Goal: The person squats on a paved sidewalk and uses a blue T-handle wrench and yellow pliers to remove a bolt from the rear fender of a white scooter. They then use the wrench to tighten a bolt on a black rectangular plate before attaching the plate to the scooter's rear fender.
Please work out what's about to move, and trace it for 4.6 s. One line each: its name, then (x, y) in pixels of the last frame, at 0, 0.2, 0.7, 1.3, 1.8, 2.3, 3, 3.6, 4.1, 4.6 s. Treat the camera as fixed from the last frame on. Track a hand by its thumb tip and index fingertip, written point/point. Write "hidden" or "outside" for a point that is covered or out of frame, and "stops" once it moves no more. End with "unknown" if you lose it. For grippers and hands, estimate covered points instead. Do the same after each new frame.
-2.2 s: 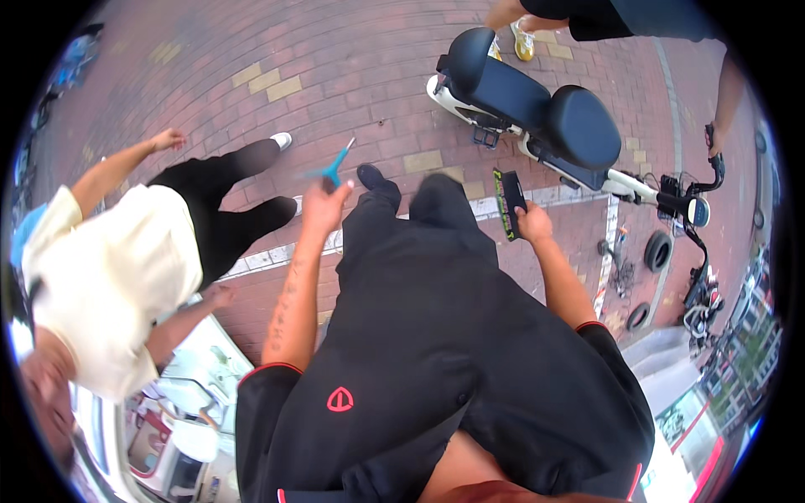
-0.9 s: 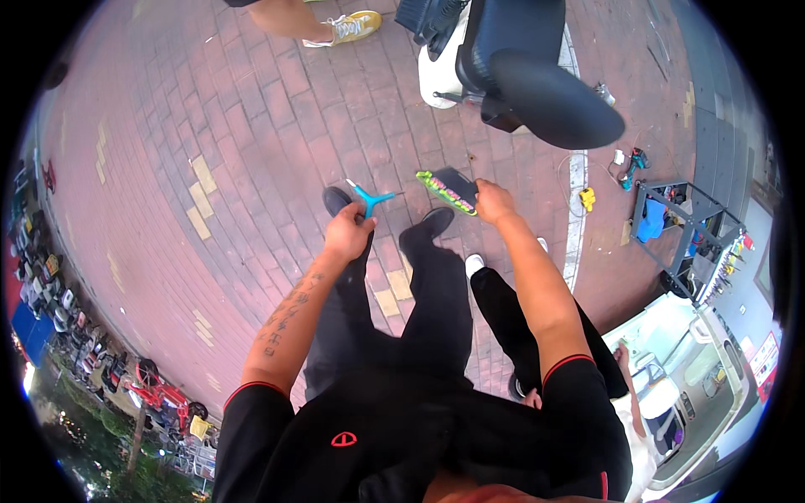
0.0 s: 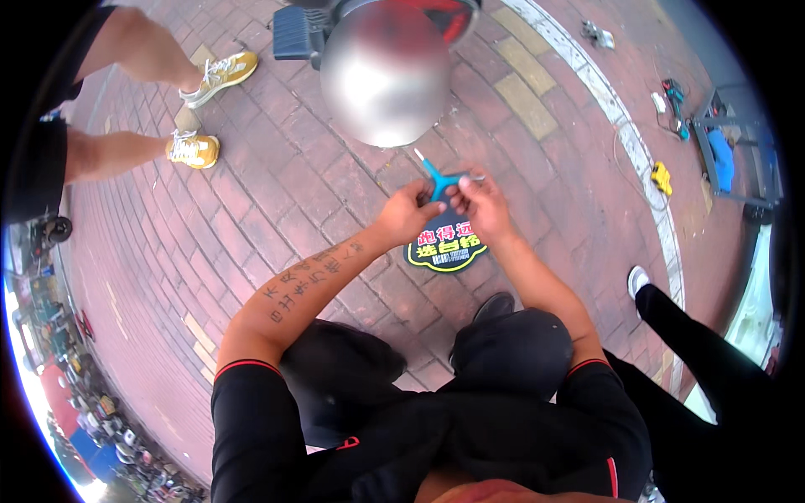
blue Y-shaped wrench: (440, 182) (460, 169) (453, 150) (442, 150) (440, 140) (435, 135) (437, 154) (462, 141) (457, 137) (438, 150)
left hand: (440, 206)/(428, 199) (456, 197)/(449, 187) (428, 129)/(431, 131) (432, 120)/(437, 124) (422, 95)/(430, 85) (414, 101)/(433, 94) (417, 103)/(434, 97) stops
right hand: (467, 178)/(455, 166) (468, 169)/(459, 161) (459, 149)/(452, 144) (455, 146)/(443, 145) (443, 137)/(437, 131) (436, 158)/(426, 144) (443, 166)/(436, 130) (452, 134)/(434, 130) (444, 125)/(427, 127) (439, 135)/(424, 132)

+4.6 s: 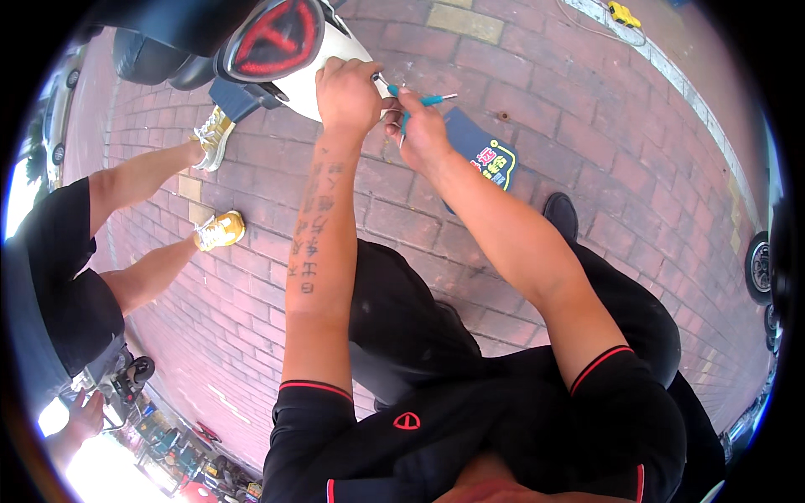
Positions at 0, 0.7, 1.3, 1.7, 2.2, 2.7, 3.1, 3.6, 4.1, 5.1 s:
blue Y-shaped wrench: (410, 102) (403, 106) (390, 103) (403, 110) stops
right hand: (402, 90)/(388, 95) (394, 90)/(378, 104) (386, 112)/(393, 106) (431, 122)/(432, 125) (426, 115)/(425, 114) (400, 111)/(406, 102) (421, 106)/(392, 128) (411, 118)/(422, 109) (398, 111)/(396, 101) (407, 116)/(406, 93)

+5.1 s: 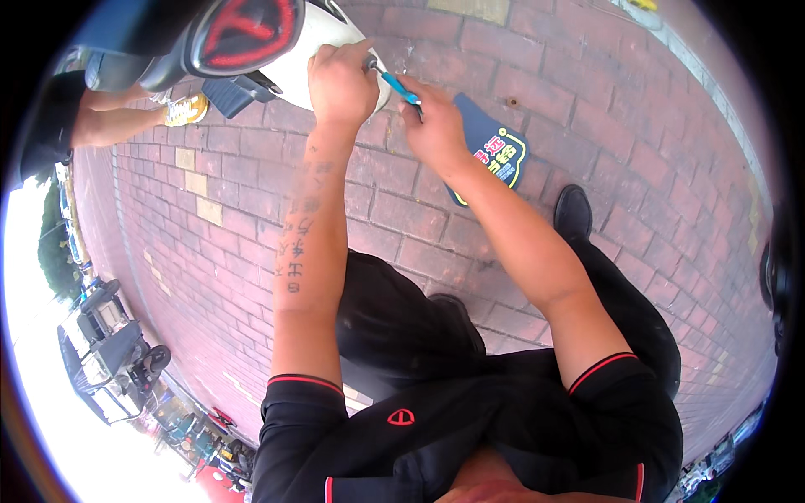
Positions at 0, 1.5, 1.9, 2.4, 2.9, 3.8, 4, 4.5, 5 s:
left hand: (365, 67)/(374, 42) (356, 100)/(341, 68) (423, 119)/(400, 128) (416, 121)/(402, 127) (408, 120)/(399, 135) (438, 133)/(428, 138) (512, 172)/(498, 175) (567, 56)/(536, 68) outside
right hand: (405, 105)/(404, 80) (379, 101)/(383, 116) (379, 94)/(385, 109) (358, 75)/(371, 85) (358, 91)/(368, 99) (487, 55)/(495, 66) (534, 43)/(541, 55) (719, 174)/(718, 182) unknown

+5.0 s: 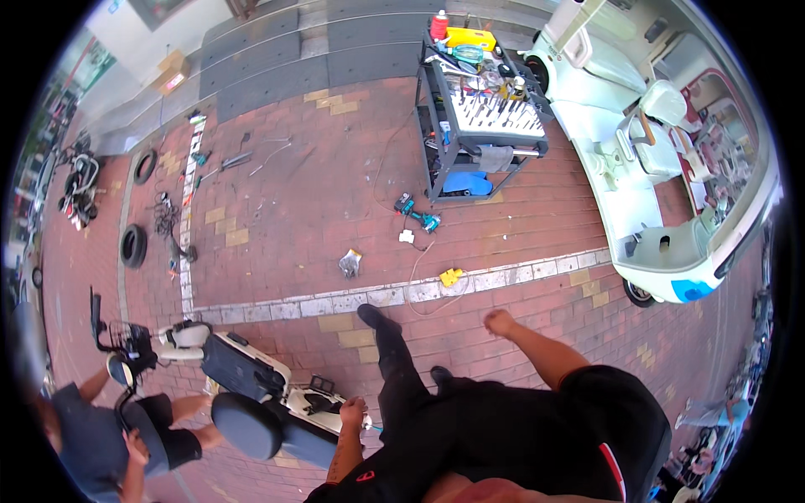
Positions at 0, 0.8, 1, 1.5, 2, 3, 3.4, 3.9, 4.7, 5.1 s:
yellow and black pliers: hidden hidden hidden (497, 86) (488, 88) (370, 398) (367, 400) (363, 408) stops
left hand: (361, 400)/(362, 399) (294, 289)/(296, 292) (294, 300)/(296, 305) (303, 308)/(305, 314) (348, 294)/(349, 300) (418, 417)/(420, 413) (393, 429)/(396, 426) (380, 434)/(381, 429) stops
right hand: (483, 325)/(486, 327) (477, 77)/(477, 82) (486, 85)/(493, 90) (494, 89)/(502, 92) (481, 62)/(480, 65) (377, 391)/(378, 395) (373, 392)/(373, 396) (368, 399)/(370, 402) (369, 400)/(370, 400) (370, 406)/(368, 399)

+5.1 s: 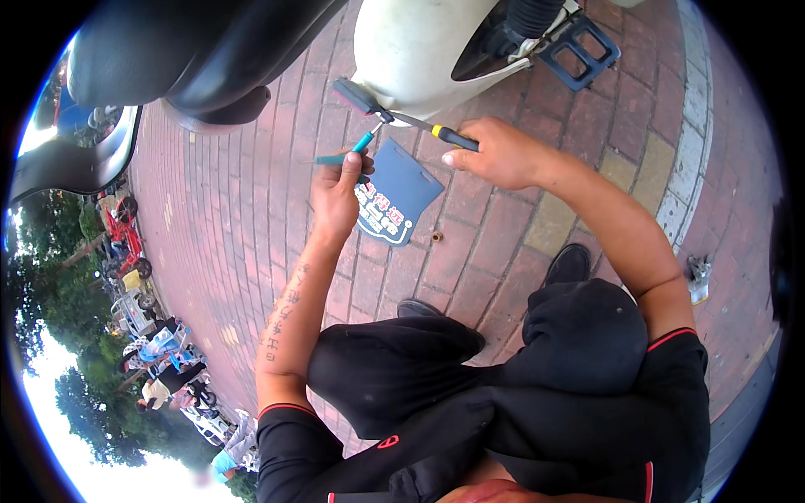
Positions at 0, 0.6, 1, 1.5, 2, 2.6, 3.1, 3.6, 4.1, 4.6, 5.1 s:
blue Y-shaped wrench: (352, 156) (348, 159) (343, 160) (347, 159) (348, 161) (350, 167) (350, 164) (353, 166) (365, 166) (348, 164) (354, 162)
yellow and black pliers: (438, 131) (445, 132) (447, 133) (446, 133) (448, 133) (447, 133) (450, 133) stops
left hand: (351, 151)/(365, 152) (334, 144)/(362, 151) (357, 167)/(338, 149) (350, 162)/(343, 148) (344, 158)/(341, 151) (351, 159)/(360, 164) (349, 154)/(357, 157) (358, 164)/(350, 157) (359, 156)/(372, 168) (348, 152)/(362, 171) (352, 157)/(358, 153)

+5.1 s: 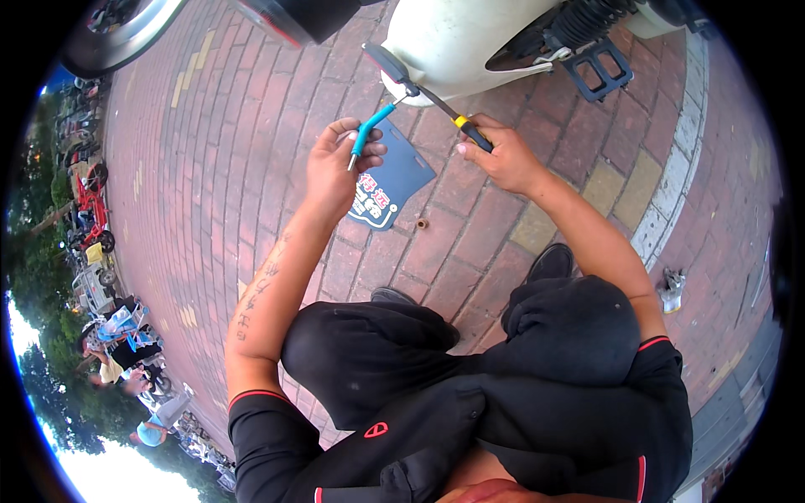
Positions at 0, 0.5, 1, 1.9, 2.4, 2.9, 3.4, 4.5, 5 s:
left hand: (355, 127)/(361, 125) (350, 119)/(363, 141) (355, 131)/(358, 128) (358, 127)/(365, 124) (344, 115)/(366, 135) (360, 132)/(366, 121) (355, 119)/(369, 131) (354, 123)/(360, 126) (359, 124)/(369, 142)

